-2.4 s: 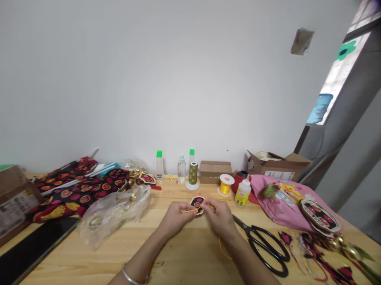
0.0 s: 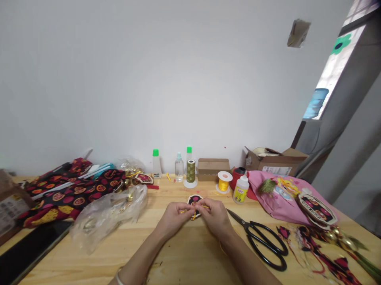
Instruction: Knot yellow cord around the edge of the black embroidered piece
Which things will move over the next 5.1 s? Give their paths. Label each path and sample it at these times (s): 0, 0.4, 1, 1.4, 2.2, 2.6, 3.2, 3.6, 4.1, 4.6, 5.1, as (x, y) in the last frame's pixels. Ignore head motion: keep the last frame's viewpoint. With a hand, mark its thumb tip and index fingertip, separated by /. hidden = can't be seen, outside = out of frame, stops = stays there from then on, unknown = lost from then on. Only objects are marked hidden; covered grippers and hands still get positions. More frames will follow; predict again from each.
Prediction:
left hand: (195, 209)/(199, 209) (195, 211)/(200, 212) (196, 211)/(197, 216) (196, 207)/(194, 217) (195, 206)/(195, 213) (192, 210)/(194, 205) (195, 213)/(195, 207) (192, 211)/(193, 207) (192, 211)/(195, 210) (195, 212)/(194, 217) (195, 213)/(196, 217)
right hand: (199, 205)/(195, 206) (201, 203)/(198, 205) (199, 208)/(192, 209) (195, 210)/(190, 206) (197, 209)/(195, 212) (194, 212)/(193, 215) (194, 210)/(193, 214) (253, 187)/(250, 209) (199, 216)/(198, 218) (210, 218)/(208, 222) (212, 208)/(208, 211)

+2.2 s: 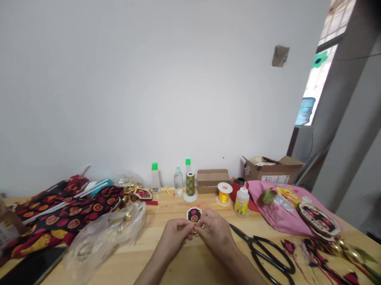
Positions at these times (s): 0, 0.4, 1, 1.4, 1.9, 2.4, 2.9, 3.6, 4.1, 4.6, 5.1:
yellow cord: (195, 229) (195, 230) (196, 230) (196, 231) (198, 230) (201, 232) (201, 231) (199, 233) (202, 228) (200, 227) (204, 223)
left hand: (197, 223)/(197, 231) (194, 227)/(195, 221) (197, 230)/(197, 224) (194, 229)/(194, 224) (194, 229)/(196, 227) (197, 230)/(197, 235) (197, 230)/(198, 235) (196, 231)/(200, 233) (200, 227)/(201, 231) (199, 225)/(200, 228) (203, 229)/(204, 229)
right hand: (199, 226)/(197, 230) (196, 229)/(196, 232) (196, 227)/(195, 231) (254, 201)/(252, 225) (202, 234)/(200, 236) (213, 235)/(211, 240) (214, 224)/(211, 227) (202, 239)/(196, 227) (204, 215)/(200, 223) (206, 211)/(200, 217) (206, 211)/(202, 218)

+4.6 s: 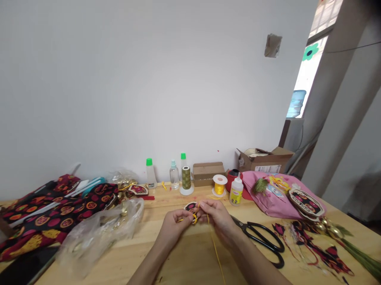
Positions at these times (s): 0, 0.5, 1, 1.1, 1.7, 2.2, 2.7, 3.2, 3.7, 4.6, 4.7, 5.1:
left hand: (195, 216)/(196, 218) (199, 219)/(200, 219) (199, 219)/(200, 220) (198, 219)/(200, 219) (199, 220)/(201, 226) (200, 220)/(203, 214) (198, 218)/(199, 216) (198, 219)/(198, 219) (197, 219)/(198, 220) (198, 220)/(199, 216) (198, 220)/(200, 216) (198, 219)/(199, 220)
right hand: (201, 202)/(195, 208) (201, 202)/(198, 209) (204, 201)/(202, 206) (204, 201)/(203, 206) (204, 201)/(204, 206) (203, 201)/(201, 205) (203, 201)/(200, 206) (204, 200)/(202, 205) (203, 200)/(201, 206) (203, 200)/(202, 206) (203, 200)/(202, 205) (201, 203)/(199, 209)

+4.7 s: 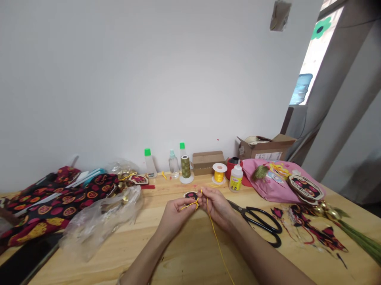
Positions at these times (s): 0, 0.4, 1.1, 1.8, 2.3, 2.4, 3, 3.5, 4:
yellow cord: (197, 203) (196, 204) (196, 203) (199, 201) (198, 201) (197, 202) (189, 202) stops
left hand: (197, 206)/(199, 202) (196, 205)/(198, 206) (197, 205)/(198, 202) (198, 204)/(199, 202) (196, 205)/(198, 203) (196, 205)/(196, 203) (192, 202)/(192, 202) (194, 203)/(196, 208) (190, 201)/(192, 202)
right hand: (202, 187)/(200, 192) (200, 190)/(198, 196) (202, 188)/(201, 191) (203, 187)/(203, 188) (203, 187)/(203, 188) (202, 188)/(202, 189) (198, 192)/(196, 191) (196, 189)/(196, 200) (201, 191)/(199, 196)

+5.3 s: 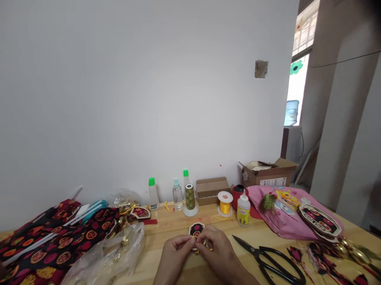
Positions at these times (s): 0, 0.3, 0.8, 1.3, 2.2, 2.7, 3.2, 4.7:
yellow cord: (196, 246) (195, 246) (197, 246) (199, 251) (199, 252) (201, 250) (200, 243) (199, 239)
left hand: (197, 239)/(200, 243) (196, 240)/(196, 230) (198, 242)/(195, 227) (198, 242)/(196, 233) (200, 246)/(201, 241) (198, 248)/(201, 251) (198, 245)/(201, 243) (198, 241)/(201, 243)
right hand: (199, 243)/(197, 247) (200, 242)/(198, 248) (200, 242)/(195, 246) (220, 222)/(218, 232) (201, 242)/(199, 237) (205, 244)/(204, 244) (207, 227)/(206, 233) (210, 220)/(209, 224)

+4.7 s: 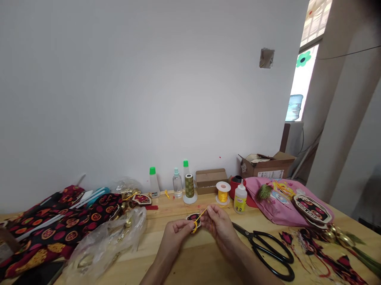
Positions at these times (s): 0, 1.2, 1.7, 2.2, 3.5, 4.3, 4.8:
small black embroidered piece: (193, 219) (197, 223) (198, 225) (198, 226) (200, 216) (196, 217) (196, 217)
yellow cord: (197, 222) (199, 228) (199, 228) (198, 227) (193, 228) (194, 230) (197, 231)
left hand: (196, 223)/(198, 226) (200, 228)/(202, 226) (197, 225)/(200, 230) (197, 225)/(201, 231) (196, 224)/(199, 234) (196, 225)/(196, 220) (197, 226)/(196, 218)
right hand: (208, 206)/(206, 210) (208, 206)/(207, 211) (208, 206)/(207, 210) (207, 206)/(206, 211) (194, 232)/(188, 223) (199, 225)/(196, 229) (198, 227)/(196, 231)

